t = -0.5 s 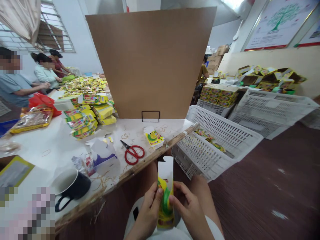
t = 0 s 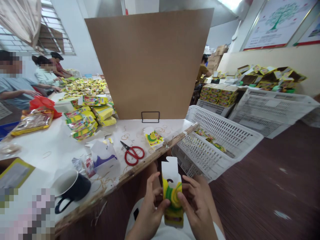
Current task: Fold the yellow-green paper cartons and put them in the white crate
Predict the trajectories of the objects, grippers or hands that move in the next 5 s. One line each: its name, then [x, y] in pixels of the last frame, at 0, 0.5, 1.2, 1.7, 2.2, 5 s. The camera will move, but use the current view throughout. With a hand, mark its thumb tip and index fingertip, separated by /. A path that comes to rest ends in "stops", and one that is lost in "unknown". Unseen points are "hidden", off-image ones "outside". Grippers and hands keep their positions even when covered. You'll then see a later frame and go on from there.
yellow-green paper carton: [173, 197] [176, 213] [173, 214] [175, 215] [229, 118] hidden
yellow-green paper carton: [154, 137] [154, 137] [154, 137] [154, 137] [154, 137] [175, 143]
left hand: [171, 199]/[161, 175] [178, 220]/[167, 182] [173, 211]/[173, 187] [175, 211]/[173, 187] [171, 193]/[166, 176] [169, 145]/[172, 146]
right hand: [180, 194]/[181, 179] [184, 196]/[180, 191] [176, 199]/[173, 188] [178, 200]/[175, 187] [200, 137]/[210, 127] [179, 142]/[174, 144]

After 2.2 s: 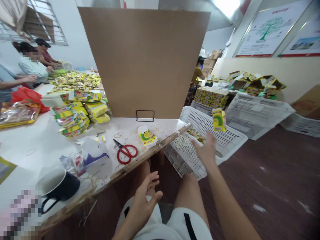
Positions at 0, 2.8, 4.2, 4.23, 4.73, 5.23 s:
yellow-green paper carton: [147, 136] [168, 142] [173, 168] [172, 169] [172, 170] [196, 141]
left hand: [162, 190]/[158, 174] [162, 144]/[165, 145] [168, 167]/[164, 157] [169, 167]/[165, 157] [171, 167]/[168, 155] [163, 148]/[159, 137]
right hand: [191, 136]/[201, 128] [172, 141]/[167, 143] [179, 154]/[172, 156] [177, 156]/[171, 156] [173, 167]/[170, 157] unknown

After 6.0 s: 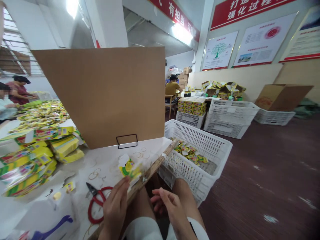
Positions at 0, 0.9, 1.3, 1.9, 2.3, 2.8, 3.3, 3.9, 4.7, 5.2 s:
yellow-green paper carton: [129, 169] [145, 207] [149, 211] [157, 225] [157, 222] [159, 224] [160, 227] [164, 205] hidden hidden
yellow-green paper carton: hidden [129, 168] [129, 168] [129, 168] [129, 168] [129, 168] [129, 168] [129, 168] [150, 194] [144, 207]
left hand: [129, 189]/[133, 182] [142, 203]/[148, 194] [146, 201]/[148, 195] [153, 222]/[151, 203] [154, 216]/[153, 198] [157, 219]/[156, 197] [158, 216]/[156, 196] [151, 192]/[151, 183] [147, 206]/[142, 184] [134, 207]/[145, 190]
right hand: [160, 188]/[152, 194] [152, 207]/[151, 206] [150, 209]/[152, 213] [160, 204]/[159, 213] [164, 203]/[156, 199] [161, 211]/[157, 197] [160, 209]/[156, 196] [170, 188]/[170, 180] [160, 198]/[158, 203] [154, 207]/[154, 209]

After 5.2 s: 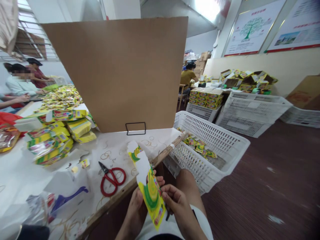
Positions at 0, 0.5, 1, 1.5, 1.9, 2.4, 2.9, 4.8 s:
yellow-green paper carton: [151, 192] [151, 189] [159, 189] [164, 206] [163, 206] [164, 206] [181, 163] hidden
yellow-green paper carton: [135, 153] [135, 153] [135, 153] [135, 153] [135, 153] [135, 153] [135, 153] [174, 175]
left hand: [143, 191]/[153, 177] [149, 185]/[155, 180] [154, 189]/[146, 173] unknown
right hand: [162, 193]/[160, 194] [157, 197]/[157, 199] [165, 191]/[164, 175] [171, 188]/[168, 192] [172, 188]/[166, 177] [166, 193]/[165, 184] [192, 170]/[191, 164] [162, 187]/[170, 172]

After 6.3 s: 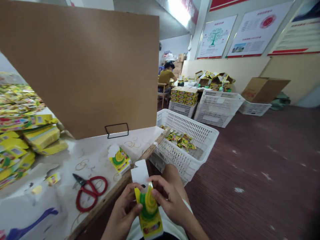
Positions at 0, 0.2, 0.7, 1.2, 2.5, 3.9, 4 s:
yellow-green paper carton: [148, 205] [153, 211] [150, 203] [152, 207] hidden hidden hidden
yellow-green paper carton: [119, 159] [119, 159] [119, 159] [119, 159] [119, 159] [148, 193] [149, 195]
left hand: [143, 206]/[143, 193] [149, 210]/[146, 195] [148, 199]/[147, 182] [150, 199]/[148, 181] [142, 182]/[138, 167] [146, 193]/[150, 180] [146, 193]/[150, 182]
right hand: [152, 191]/[147, 186] [153, 188]/[153, 200] [152, 192]/[150, 180] [154, 197]/[151, 182] unknown

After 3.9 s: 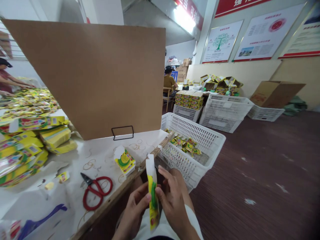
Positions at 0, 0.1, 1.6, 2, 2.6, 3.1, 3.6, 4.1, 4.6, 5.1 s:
yellow-green paper carton: [153, 195] [153, 197] [140, 197] [142, 197] [145, 201] [151, 195] [156, 209] [155, 206] stops
left hand: [151, 194]/[155, 181] [151, 193]/[155, 184] [137, 189]/[144, 184] [141, 191]/[145, 191] [139, 188]/[145, 194] [147, 200]/[140, 174] [154, 217]/[145, 181] [153, 209]/[152, 184] stops
right hand: [157, 188]/[158, 173] [157, 190]/[155, 177] [146, 196]/[141, 194] [146, 199]/[142, 187] [149, 196]/[145, 206] [156, 191]/[156, 173] [161, 187]/[157, 178] [157, 195]/[156, 185] [156, 197]/[155, 185] [157, 196]/[153, 182]

